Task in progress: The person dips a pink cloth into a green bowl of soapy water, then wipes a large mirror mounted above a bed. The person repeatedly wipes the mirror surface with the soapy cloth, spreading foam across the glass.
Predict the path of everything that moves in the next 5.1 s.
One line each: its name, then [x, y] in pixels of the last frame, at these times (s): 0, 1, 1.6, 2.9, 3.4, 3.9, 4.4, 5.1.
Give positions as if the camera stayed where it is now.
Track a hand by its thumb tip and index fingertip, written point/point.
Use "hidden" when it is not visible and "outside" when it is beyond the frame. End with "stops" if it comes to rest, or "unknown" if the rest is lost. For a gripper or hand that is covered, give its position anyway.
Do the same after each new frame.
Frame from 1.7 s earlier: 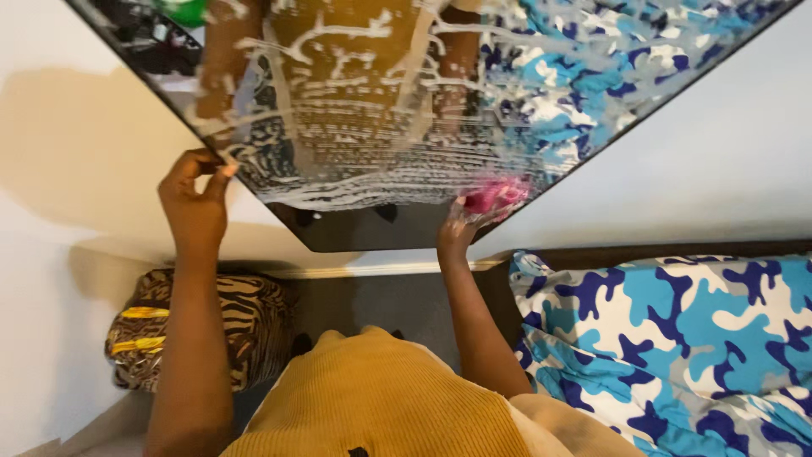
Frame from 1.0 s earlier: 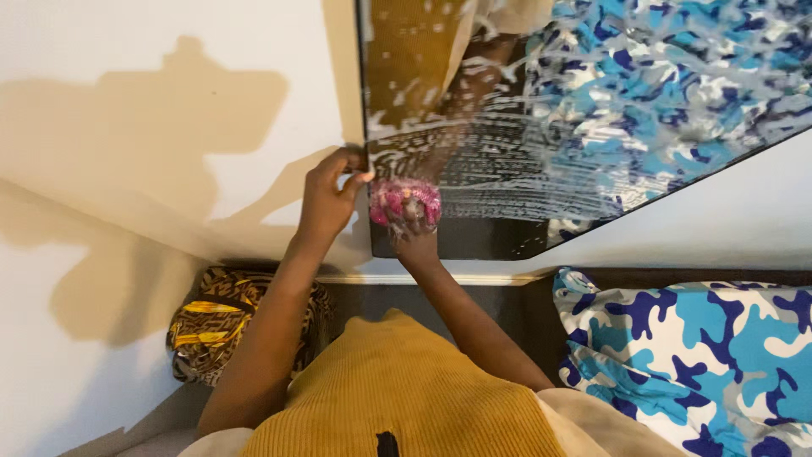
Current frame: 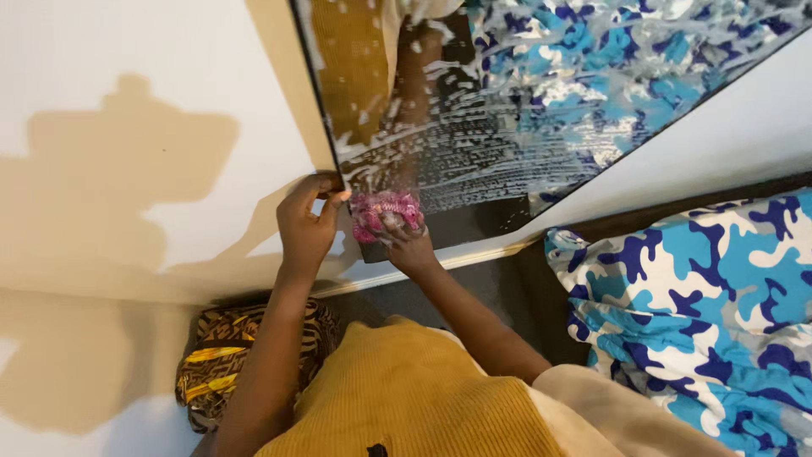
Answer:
pink mesh cleaning cloth: [386, 216] [496, 196] [559, 186] [392, 203] [388, 207] [380, 208] [384, 200] [455, 188]
left hand: [348, 190]/[336, 183] [353, 202]/[337, 202] [354, 200]/[342, 201] [348, 218]/[342, 199] [323, 223]/[321, 209] [336, 211]/[335, 198] [347, 204]/[342, 197] [358, 204]/[346, 201]
right hand: [388, 242]/[372, 229] [481, 211]/[481, 193] [528, 196]/[535, 183] [377, 227]/[372, 207] [362, 224]/[364, 205] [366, 230]/[359, 212] [377, 225]/[365, 210] [441, 211]/[437, 196]

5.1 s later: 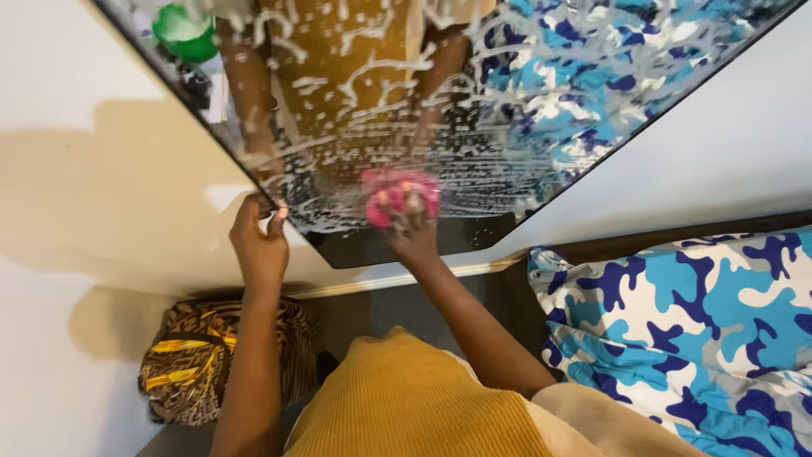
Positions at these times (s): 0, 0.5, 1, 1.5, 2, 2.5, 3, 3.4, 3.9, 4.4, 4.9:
pink mesh cleaning cloth: [401, 198] [546, 181] [535, 195] [489, 203] [396, 198] [331, 220] [339, 227] [392, 226] [489, 207] [524, 206] [442, 209]
left hand: [284, 208]/[272, 204] [285, 203]/[277, 204] [290, 205]/[279, 207] [291, 210]/[280, 197] [285, 213]/[280, 201] [277, 219]/[278, 203] [282, 214]/[278, 200] [295, 218]/[287, 207] [303, 224]/[294, 221] stops
right hand: [387, 220]/[380, 205] [510, 192]/[513, 181] [501, 203]/[517, 195] [466, 207]/[471, 198] [371, 211]/[393, 197] [313, 237]/[303, 222] [347, 249]/[331, 243] [406, 238]/[378, 235] [483, 226]/[473, 215] [497, 217]/[502, 210] [411, 219]/[430, 205]

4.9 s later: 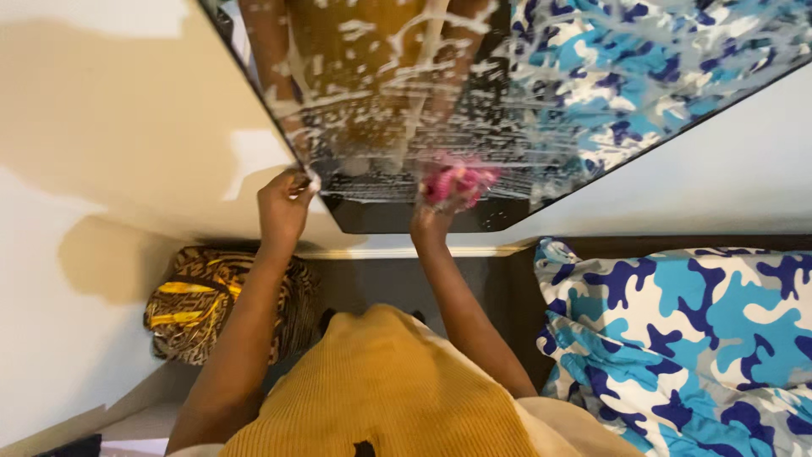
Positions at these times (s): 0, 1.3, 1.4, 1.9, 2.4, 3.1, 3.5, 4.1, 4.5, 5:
pink mesh cleaning cloth: [458, 185] [346, 178] [348, 184] [402, 190] [528, 195] [538, 183] [453, 176] [380, 173] [343, 175] [348, 169]
left hand: [316, 186]/[308, 177] [302, 187]/[306, 171] [303, 187]/[304, 171] [317, 191]/[308, 181] [323, 190]/[312, 183] [310, 169]/[298, 164] [304, 161]/[295, 150] [295, 165]/[291, 152] [291, 169]/[290, 155] [289, 169]/[293, 159]
right hand: [424, 192]/[446, 180] [338, 198]/[320, 179] [348, 205]/[324, 190] [405, 209]/[389, 193] [498, 204]/[508, 188] [494, 193]/[504, 189] [418, 184]/[441, 168] [348, 186]/[346, 169] [324, 197]/[320, 172] [332, 190]/[324, 164]

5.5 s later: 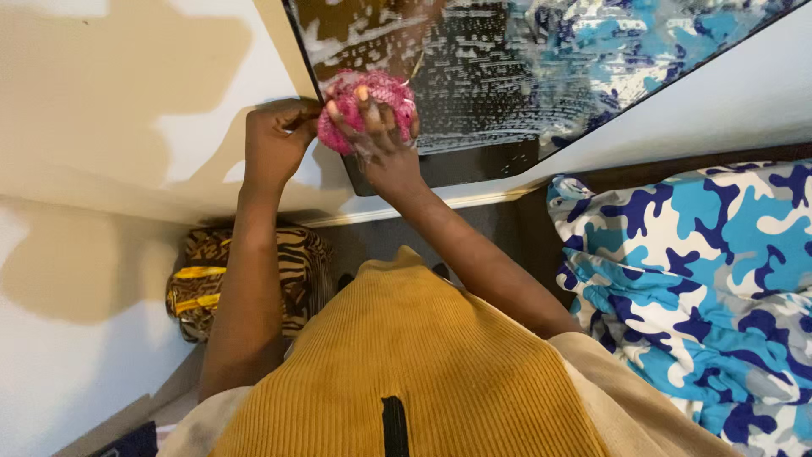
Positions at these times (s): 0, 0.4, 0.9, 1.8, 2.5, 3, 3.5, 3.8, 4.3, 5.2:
pink mesh cleaning cloth: [367, 110] [413, 107] [561, 102] [617, 70] [394, 81] [359, 82] [449, 69] [573, 63] [699, 46] [634, 83]
left hand: [325, 118]/[324, 107] [334, 122]/[325, 119] [333, 122]/[325, 125] [338, 129]/[329, 127] [334, 135]/[327, 122] [324, 123]/[320, 87] [333, 119]/[326, 103] [332, 117]/[322, 108] [329, 119]/[323, 116] [338, 118]/[330, 117]
right hand: [358, 139]/[334, 114] [403, 132]/[385, 110] [519, 111]/[536, 96] [559, 81]/[633, 72] [367, 116]/[354, 88] [326, 114]/[314, 85] [406, 97]/[413, 69] [520, 79]/[578, 50] [652, 61]/[716, 45] [591, 94]/[646, 92]

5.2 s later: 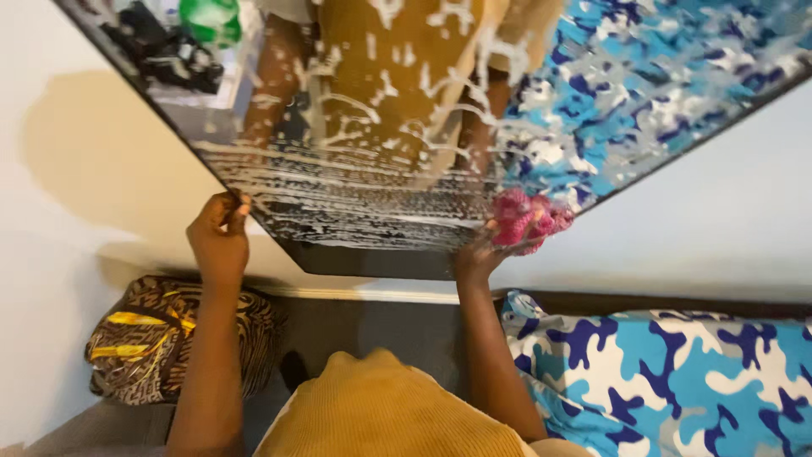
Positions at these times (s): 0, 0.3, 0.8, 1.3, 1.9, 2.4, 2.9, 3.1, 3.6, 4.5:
pink mesh cleaning cloth: [528, 220] [485, 213] [339, 200] [287, 197] [283, 203] [334, 218] [399, 220] [432, 225] [482, 227] [508, 235]
left hand: [247, 202]/[241, 200] [247, 207]/[244, 198] [242, 208]/[235, 195] [236, 210]/[239, 188] [228, 211]/[234, 189] [245, 210]/[244, 196] [251, 205]/[243, 195] [252, 207]/[244, 199] [249, 205]/[242, 204] [259, 213]/[250, 204]
right hand: [490, 221]/[540, 229] [442, 216]/[474, 204] [312, 217]/[308, 191] [264, 213]/[257, 194] [266, 217]/[255, 201] [325, 235]/[307, 216] [383, 235]/[376, 217] [413, 236]/[414, 213] [453, 230]/[455, 220] [467, 240]/[480, 232]

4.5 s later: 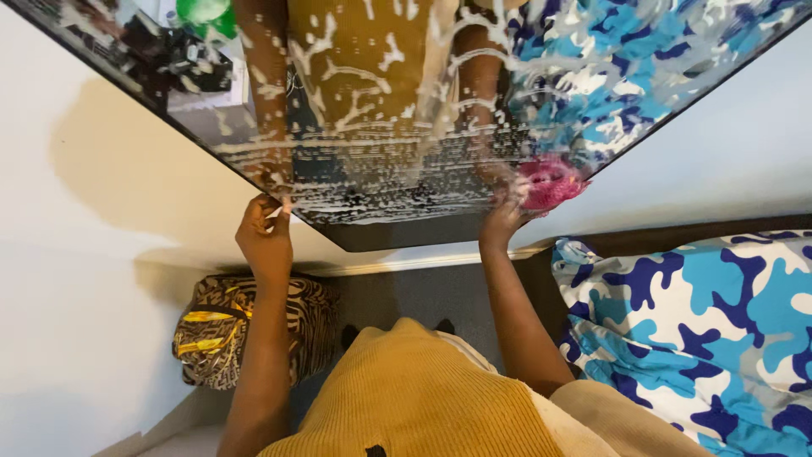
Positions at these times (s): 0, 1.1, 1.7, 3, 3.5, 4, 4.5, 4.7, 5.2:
pink mesh cleaning cloth: [548, 183] [372, 196] [331, 205] [469, 197] [552, 185] [542, 191] [486, 198] [426, 207] [345, 216]
left hand: [288, 206]/[278, 198] [282, 208]/[276, 192] [278, 207]/[275, 194] [289, 208]/[281, 202] [290, 206]/[283, 207] [293, 209]/[283, 205] [291, 211]/[283, 197] [289, 212]/[283, 199] [269, 244]/[274, 220]
right hand: [504, 195]/[516, 184] [342, 206]/[366, 204] [310, 223]/[301, 201] [462, 219]/[450, 200] [519, 203]/[542, 183] [512, 200]/[511, 199] [482, 198]/[471, 195] [435, 203]/[423, 199] [347, 218]/[336, 216]

